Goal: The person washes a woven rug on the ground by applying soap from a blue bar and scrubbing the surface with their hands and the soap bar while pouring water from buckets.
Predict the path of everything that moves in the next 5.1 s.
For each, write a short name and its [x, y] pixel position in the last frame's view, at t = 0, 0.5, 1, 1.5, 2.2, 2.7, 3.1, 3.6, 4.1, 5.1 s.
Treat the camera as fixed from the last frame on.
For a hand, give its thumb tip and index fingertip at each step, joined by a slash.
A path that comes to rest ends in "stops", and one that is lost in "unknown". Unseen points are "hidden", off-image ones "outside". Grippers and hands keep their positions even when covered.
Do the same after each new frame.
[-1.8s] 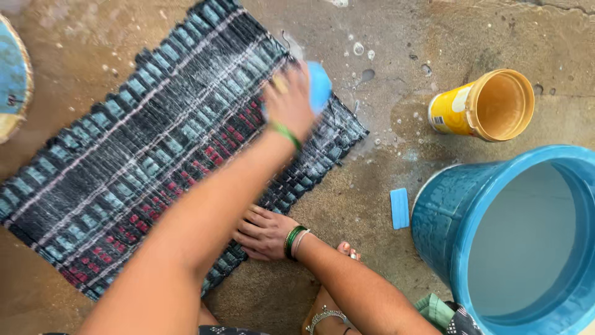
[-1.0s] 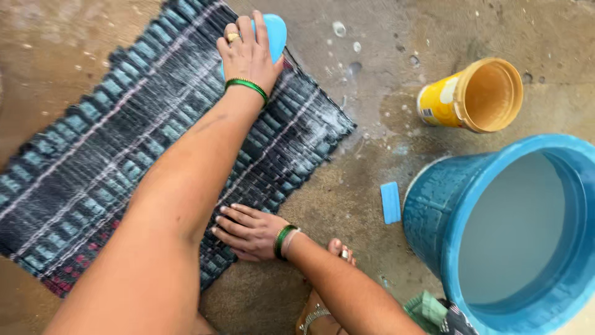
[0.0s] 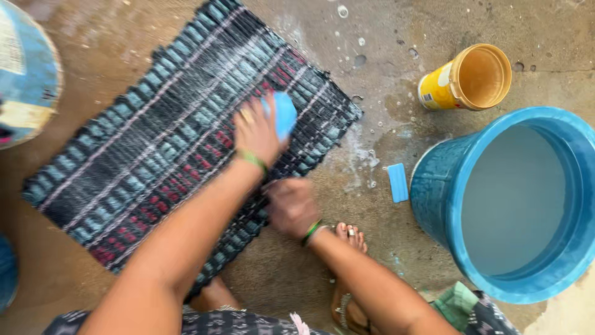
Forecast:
dark striped woven rug: [191, 149] [215, 146] [231, 163] [197, 202] stops
blue oval scrub brush: [277, 116] [234, 193] [257, 205] [265, 215] [270, 165] [287, 144] [253, 155] [281, 132] [273, 124] [290, 88]
left hand: [283, 131]/[266, 93] [247, 212]/[232, 172] [264, 222]/[257, 182] [268, 237]/[265, 188] [160, 227]/[116, 224] [168, 207]/[134, 192] [167, 209]/[138, 191] [166, 211]/[137, 192] [170, 209]/[138, 190] [175, 208]/[141, 189]
right hand: [278, 200]/[272, 189] [317, 136]/[343, 141] [349, 187]/[354, 192] [268, 220]/[267, 172] [262, 178]/[258, 156] [275, 157]/[274, 133] [247, 168]/[243, 145] [264, 146]/[265, 126] [257, 133]/[263, 107] [262, 103]/[274, 71]

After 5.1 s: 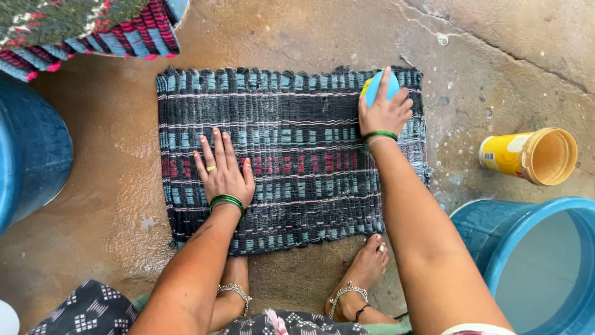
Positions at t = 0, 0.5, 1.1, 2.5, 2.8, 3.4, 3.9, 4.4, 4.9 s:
blue oval scrub brush: [381, 90] [388, 85] [357, 84] [415, 107] [405, 128] [410, 147] [401, 162] [411, 146] [415, 122]
right hand: [349, 95]/[374, 71] [359, 87]/[387, 67] [335, 100]/[351, 81] [382, 120]/[411, 100] [387, 141]/[408, 120] [381, 156]/[407, 139] [376, 169]/[408, 152] [386, 146]/[415, 130] [386, 132]/[411, 110]

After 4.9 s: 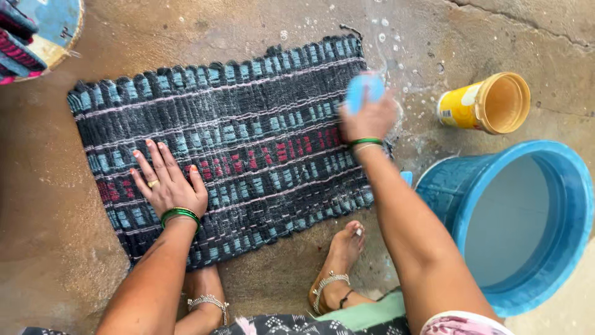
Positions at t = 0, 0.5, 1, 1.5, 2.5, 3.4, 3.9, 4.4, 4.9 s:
blue oval scrub brush: [363, 95] [351, 70] [333, 62] [310, 69] [369, 215] [384, 242] stops
yellow plastic tub: [484, 104] [484, 104] [484, 104] [484, 104] [484, 104] [516, 77] [473, 225] [510, 250] outside
left hand: [192, 170]/[157, 143] [191, 167]/[155, 140] [191, 168]/[155, 142] [192, 170]/[156, 143] [189, 167]/[154, 141] [185, 176]/[179, 129] [273, 208]/[269, 185] [328, 188]/[308, 161] [381, 195]/[379, 195]
right hand: [335, 111]/[356, 84] [330, 92]/[347, 65] [315, 85]/[330, 55] [297, 93]/[307, 64] [356, 229]/[355, 189] [527, 96]/[522, 88] [484, 214]/[479, 205] [503, 248]/[513, 232] outside/[434, 331]

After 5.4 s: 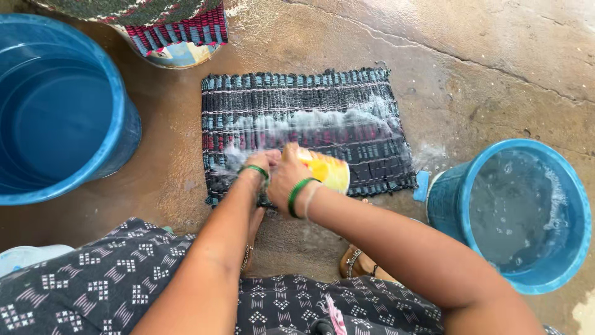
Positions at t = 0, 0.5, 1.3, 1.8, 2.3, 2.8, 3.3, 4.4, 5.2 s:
dark striped woven rug: [305, 136] [305, 136] [376, 65] outside [344, 91] [330, 89] stops
yellow plastic tub: [321, 172] [547, 206] [514, 225] [516, 214] [534, 228] [492, 192] [433, 186] [559, 193] [486, 190]
left hand: [282, 159]/[285, 157] [232, 147]/[193, 141] [310, 89]/[304, 77] [272, 178]/[262, 174] [316, 159]/[316, 160] [335, 156]/[329, 148] [362, 137]/[364, 134] [308, 72]/[297, 54] [311, 24]/[330, 15]
right hand: [287, 201]/[290, 192] [524, 201]/[525, 196] [500, 215]/[495, 206] [503, 209]/[498, 200] [491, 228]/[490, 226] [495, 207]/[500, 200] [447, 215]/[444, 209] [537, 190]/[547, 186] [380, 208]/[383, 209]

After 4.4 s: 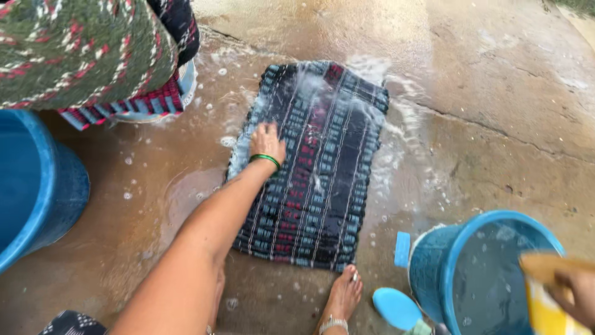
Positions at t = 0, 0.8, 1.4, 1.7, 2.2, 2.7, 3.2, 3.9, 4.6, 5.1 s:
blue oval scrub brush: [397, 308] [397, 308] [397, 308] [397, 308] [397, 308] [377, 286] [323, 257] [342, 261] [362, 263] [306, 253]
yellow plastic tub: [558, 293] [478, 275] [558, 202] [460, 159] [435, 171] stops
left hand: [284, 139]/[273, 120] [287, 91]/[307, 83] [306, 223]/[303, 187] [300, 234]/[299, 200] [300, 232]/[296, 198] [192, 253]/[201, 236] [206, 258]/[199, 247] [224, 260]/[210, 253] [216, 300]/[214, 285] [201, 316]/[210, 304]
right hand: [533, 284]/[544, 280] [363, 284]/[368, 285] [399, 267]/[406, 268] [461, 168]/[468, 172] [381, 271]/[384, 229] [374, 304]/[382, 263] [311, 274]/[323, 235] [329, 263]/[352, 234] [342, 263]/[370, 238] [288, 269]/[291, 246]

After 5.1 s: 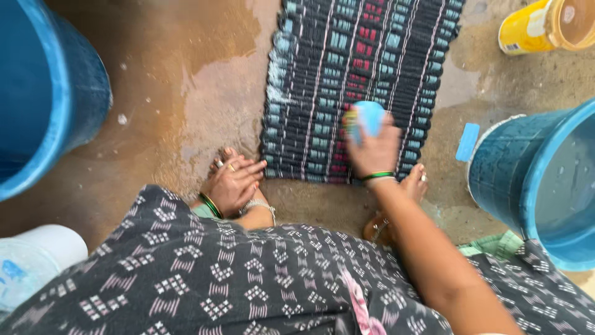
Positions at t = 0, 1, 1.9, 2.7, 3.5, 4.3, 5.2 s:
blue oval scrub brush: [365, 124] [360, 115] [358, 92] [281, 87] [256, 126] [332, 37] [389, 98]
right hand: [345, 140]/[350, 115] [328, 133]/[335, 109] [333, 107]/[345, 76] [280, 117]/[268, 91] [266, 135]/[249, 118] [313, 83]/[323, 47] [356, 119]/[375, 95]

